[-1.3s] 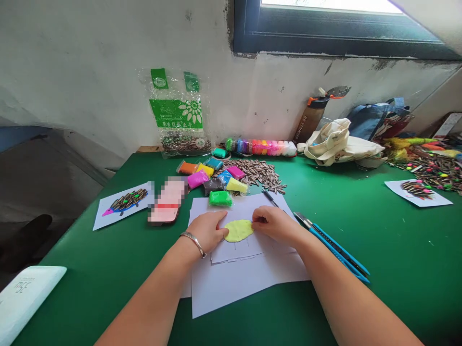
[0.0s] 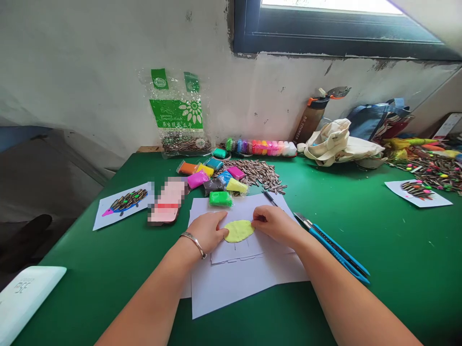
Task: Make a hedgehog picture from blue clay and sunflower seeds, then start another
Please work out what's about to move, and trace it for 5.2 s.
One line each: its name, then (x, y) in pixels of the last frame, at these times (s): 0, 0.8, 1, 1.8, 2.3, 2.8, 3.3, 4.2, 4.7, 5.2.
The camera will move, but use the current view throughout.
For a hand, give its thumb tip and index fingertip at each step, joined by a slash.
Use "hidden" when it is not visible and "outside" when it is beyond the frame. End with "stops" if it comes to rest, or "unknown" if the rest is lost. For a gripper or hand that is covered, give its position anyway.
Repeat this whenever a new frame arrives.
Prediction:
left hand: (226, 230)/(227, 220) (226, 230)/(227, 220) (225, 230)/(228, 219) (225, 230)/(227, 219) (225, 229)/(227, 219) (226, 228)/(227, 219) (224, 223)/(227, 213) (222, 222)/(228, 214) (222, 221)/(228, 214) (225, 224)/(228, 216)
right hand: (255, 223)/(256, 225) (253, 217)/(255, 222) (253, 220)/(255, 223) (254, 218)/(255, 221) (252, 217)/(254, 221) (248, 213)/(247, 220) (257, 218)/(246, 220) (255, 222)/(240, 226) (251, 226)/(235, 226) (259, 226)/(238, 227)

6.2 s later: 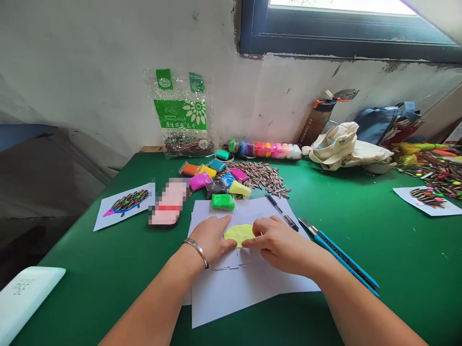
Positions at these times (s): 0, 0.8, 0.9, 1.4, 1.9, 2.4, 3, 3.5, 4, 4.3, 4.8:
left hand: (235, 242)/(230, 228) (234, 240)/(231, 225) (234, 238)/(232, 222) (226, 230)/(230, 217) (223, 224)/(230, 216) (222, 222)/(230, 217) (222, 223)/(231, 216) (223, 224)/(231, 216) (226, 228)/(233, 223) stops
right hand: (263, 244)/(247, 252) (259, 250)/(247, 258) (258, 249)/(243, 256) (250, 250)/(236, 253) (247, 250)/(235, 251) (237, 241)/(232, 243) (249, 232)/(232, 226) (248, 231)/(235, 230) (255, 234)/(240, 231) (261, 227)/(242, 225) (260, 225)/(241, 225)

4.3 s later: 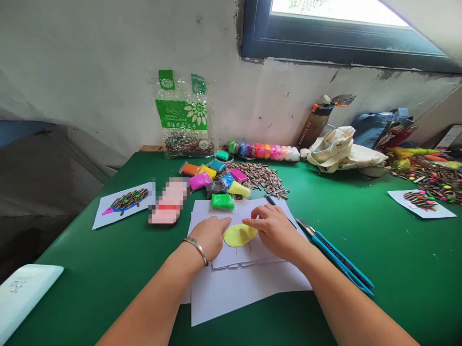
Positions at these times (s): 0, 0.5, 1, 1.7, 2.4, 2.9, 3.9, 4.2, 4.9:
right hand: (261, 227)/(241, 225) (260, 225)/(241, 224) (263, 224)/(243, 223) (262, 229)/(248, 234) (269, 226)/(249, 227) (272, 225)/(250, 224) (276, 232)/(257, 238) (274, 234)/(256, 241) (270, 241)/(251, 246)

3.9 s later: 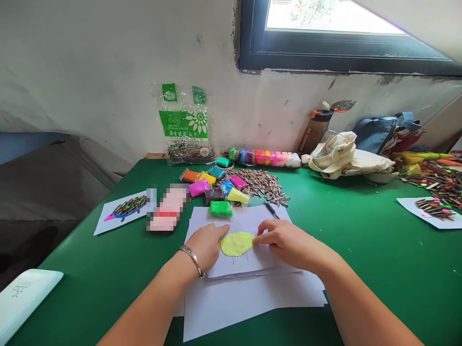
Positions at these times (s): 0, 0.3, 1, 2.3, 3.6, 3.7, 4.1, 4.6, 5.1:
left hand: (222, 235)/(230, 228) (223, 235)/(231, 228) (225, 235)/(230, 228) (224, 236)/(229, 229) (220, 241)/(232, 230) (220, 242)/(231, 231) (220, 242)/(231, 232) (216, 237)/(226, 236) (212, 235)/(223, 232)
right hand: (274, 242)/(255, 247) (272, 244)/(254, 251) (268, 251)/(248, 257) (260, 256)/(241, 255) (262, 244)/(242, 234) (261, 242)/(241, 232) (250, 242)/(237, 237) (243, 247)/(230, 240) (231, 250)/(218, 249)

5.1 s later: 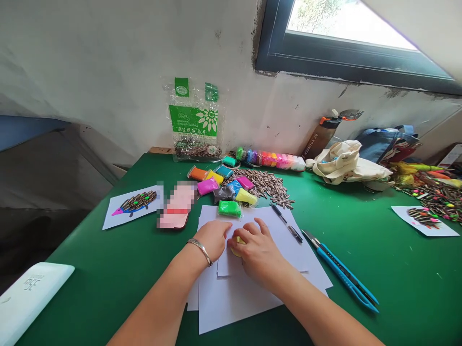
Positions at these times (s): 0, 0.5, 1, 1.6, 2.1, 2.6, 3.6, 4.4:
flat yellow clay oval: (239, 242) (240, 242) (240, 242) (250, 242) (250, 242) (255, 235) stops
left hand: (224, 234)/(234, 231) (225, 233)/(235, 231) (226, 233)/(235, 226) (231, 228)/(236, 227) (232, 227)/(236, 226) (245, 236)/(248, 226) (247, 240)/(249, 227) (246, 240)/(249, 227)
right hand: (242, 249)/(230, 247) (244, 250)/(232, 248) (242, 250)/(231, 248) (264, 235)/(245, 223) (275, 229)/(261, 221) (276, 225)/(268, 216) (273, 249)/(261, 248) (268, 254)/(254, 252)

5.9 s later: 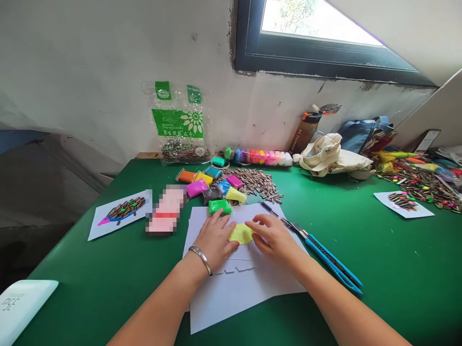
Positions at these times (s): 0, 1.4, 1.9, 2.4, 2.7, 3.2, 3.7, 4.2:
orange clay packet: (186, 176) (186, 176) (181, 176) (189, 167) (226, 193) (229, 217) (235, 222) (231, 221)
left hand: (237, 242)/(238, 224) (218, 217)/(223, 216) (209, 214)/(214, 219) (209, 212)/(214, 216) (217, 208)/(217, 202) (234, 217)/(236, 212) (240, 223)/(242, 224) (231, 215)/(231, 213)
right hand: (256, 234)/(245, 225) (229, 200)/(229, 208) (184, 178)/(189, 175) (195, 175)/(194, 170) (226, 202)/(227, 204) (235, 224)/(233, 223) (246, 216)/(246, 224) (248, 213)/(245, 221)

